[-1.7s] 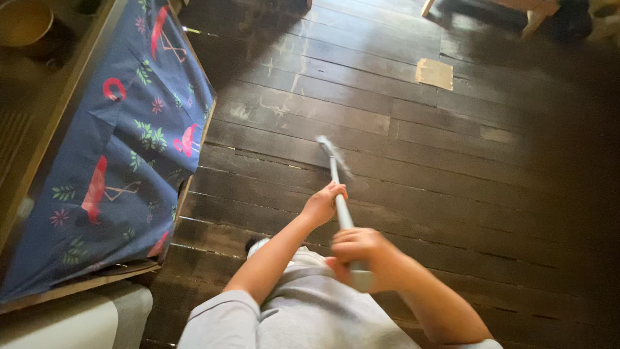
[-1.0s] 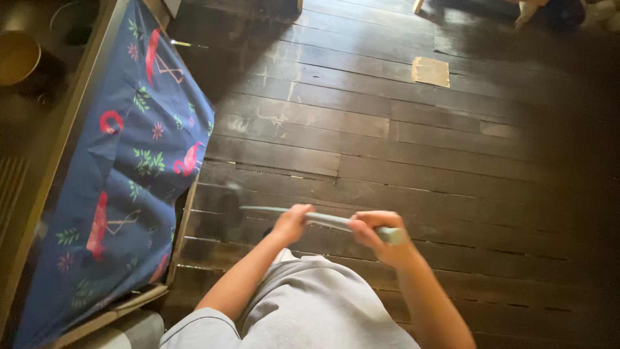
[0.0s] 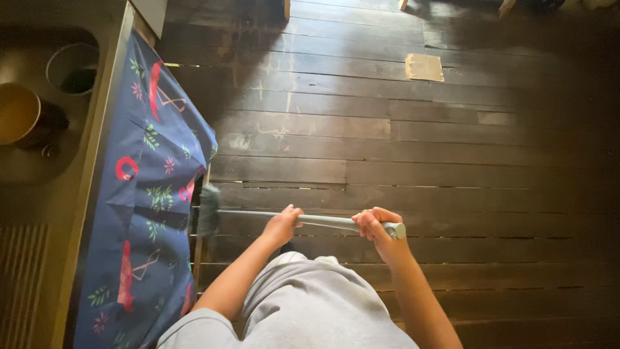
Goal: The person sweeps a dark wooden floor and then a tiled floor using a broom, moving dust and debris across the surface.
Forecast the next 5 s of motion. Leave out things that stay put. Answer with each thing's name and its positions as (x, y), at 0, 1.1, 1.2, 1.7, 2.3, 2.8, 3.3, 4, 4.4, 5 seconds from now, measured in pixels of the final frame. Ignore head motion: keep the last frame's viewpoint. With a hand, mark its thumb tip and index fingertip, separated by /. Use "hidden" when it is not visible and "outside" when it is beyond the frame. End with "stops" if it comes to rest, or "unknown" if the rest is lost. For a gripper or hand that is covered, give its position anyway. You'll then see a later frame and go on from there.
pale blue-gray broom: (304, 218) (305, 182) (304, 180) (362, 140) (346, 146) (397, 116) (405, 92) (361, 78) (355, 51) (318, 72)
left hand: (299, 223)/(301, 213) (299, 193)/(302, 183) (299, 189)/(302, 181) (362, 153)/(362, 149) (333, 159)/(336, 152) (384, 136)/(386, 128) (387, 118)/(391, 106) (352, 109)/(355, 99) (349, 80)/(353, 73) (310, 97)/(317, 92)
right hand: (367, 214)/(373, 231) (376, 186)/(366, 195) (365, 183)/(360, 193) (352, 172)/(372, 174) (421, 119)/(418, 129) (432, 121)/(448, 129) (490, 94)/(497, 110) (391, 56)/(404, 67) (362, 43)/(380, 49) (352, 49)/(361, 62)

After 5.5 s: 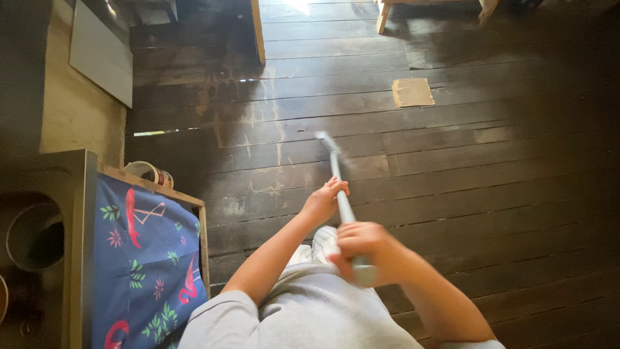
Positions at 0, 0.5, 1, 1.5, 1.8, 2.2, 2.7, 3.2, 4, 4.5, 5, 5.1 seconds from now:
pale blue-gray broom: (342, 198) (303, 187) (358, 138) (347, 117) (328, 131) (365, 93) (318, 88) (298, 89) (311, 91) (329, 100) (401, 92) (431, 98)
left hand: (344, 199)/(345, 193) (294, 193)/(299, 186) (359, 151)/(360, 144) (339, 133)/(339, 124) (313, 150)/(320, 142) (364, 115)/(363, 107) (315, 109)/(313, 102) (293, 111)/(297, 102) (308, 115)/(310, 107) (319, 124)/(322, 116) (383, 114)/(395, 103) (411, 121)/(424, 114)
right hand: (331, 258)/(357, 261) (368, 184)/(374, 202) (355, 171)/(374, 169) (423, 89)/(417, 99) (379, 109)/(379, 119) (363, 99)/(384, 98) (392, 53)/(388, 68) (329, 66)/(336, 78) (384, 68)/(387, 88) (380, 80)/(380, 93) (415, 112)/(422, 116) (484, 116)/(479, 125)

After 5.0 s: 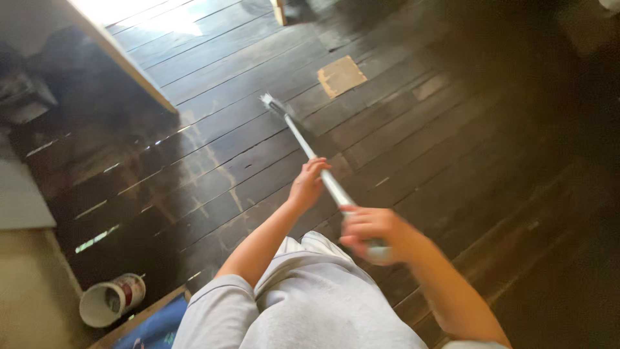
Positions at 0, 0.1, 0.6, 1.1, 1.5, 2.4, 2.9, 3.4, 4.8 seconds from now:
pale blue-gray broom: (326, 177) (359, 182) (450, 265) (375, 208) (450, 222) (392, 174) (479, 192) (434, 193) (495, 207)
left hand: (319, 181)/(326, 168) (350, 185)/(360, 175) (435, 281)/(437, 272) (357, 209)/(361, 203) (430, 233)/(429, 221) (373, 180)/(376, 177) (449, 212)/(458, 210) (420, 215)/(412, 210) (464, 218)/(469, 212)
right hand: (349, 241)/(358, 243) (423, 242)/(421, 246) (510, 305)/(510, 309) (429, 260)/(424, 265) (572, 286)/(551, 284) (444, 220)/(432, 216) (613, 249)/(576, 249) (508, 221)/(486, 229) (608, 246)/(583, 247)

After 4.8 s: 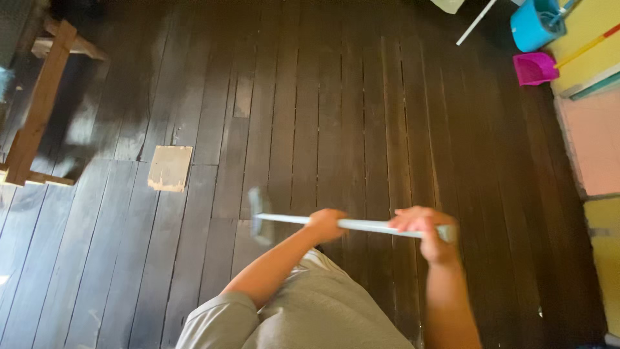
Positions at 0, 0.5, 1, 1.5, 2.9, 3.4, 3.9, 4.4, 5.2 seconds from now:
pale blue-gray broom: (346, 224) (329, 210) (394, 184) (313, 209) (272, 161) (311, 102) (278, 133) (283, 109) (314, 74)
left hand: (345, 230)/(344, 218) (324, 217)/(322, 209) (401, 181)/(388, 188) (309, 215)/(311, 206) (274, 172)/(274, 169) (332, 115)/(320, 117) (287, 150)/(287, 147) (288, 126)/(284, 125) (316, 98)/(312, 99)
right hand: (421, 222)/(411, 232) (406, 200)/(395, 210) (424, 202)/(427, 203) (375, 194)/(368, 205) (325, 131)/(319, 145) (320, 98)/(318, 100) (324, 99)/(316, 111) (346, 63)/(340, 77) (364, 15)/(359, 33)

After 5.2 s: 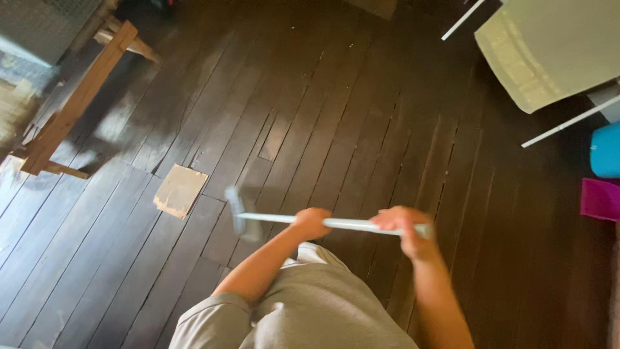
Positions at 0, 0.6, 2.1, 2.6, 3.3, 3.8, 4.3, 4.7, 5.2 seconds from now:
pale blue-gray broom: (330, 223) (359, 204) (313, 135) (247, 169) (278, 99) (260, 117) (279, 82) (313, 35) (258, 104)
left hand: (329, 227)/(326, 223) (359, 210)/(355, 200) (338, 143)/(327, 147) (253, 184)/(253, 178) (311, 116)/(300, 120) (269, 138)/(269, 136) (291, 104)/(284, 99) (337, 56)/(328, 64) (266, 126)/(262, 121)
right hand: (402, 222)/(390, 231) (485, 202)/(459, 208) (310, 134)/(314, 144) (295, 146)/(292, 161) (275, 79)/(272, 87) (303, 65)/(300, 84) (353, 9)/(345, 32) outside (305, 50)/(301, 65)

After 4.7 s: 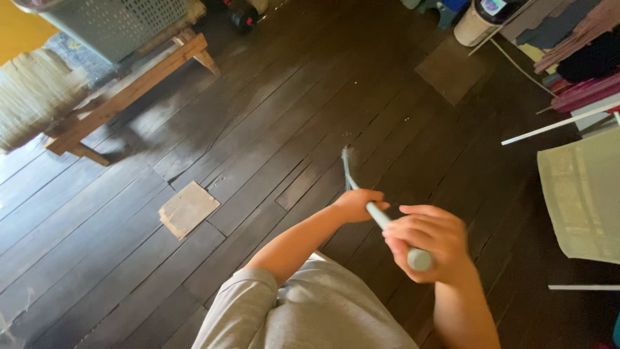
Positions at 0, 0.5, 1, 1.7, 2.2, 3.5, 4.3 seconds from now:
pale blue-gray broom: (372, 208) (288, 215) (327, 169) (240, 174) (256, 125) (221, 96) (210, 107)
left hand: (389, 211)/(376, 209) (289, 223)/(287, 214) (335, 181)/(332, 174) (247, 187)/(251, 181) (280, 142)/(273, 141) (257, 113)/(247, 119) (222, 129)/(218, 130)
right hand: (394, 235)/(394, 236) (357, 205)/(347, 215) (436, 164)/(413, 172) (294, 150)/(290, 164) (328, 92)/(320, 111) (250, 35)/(253, 59) (251, 51)/(251, 68)

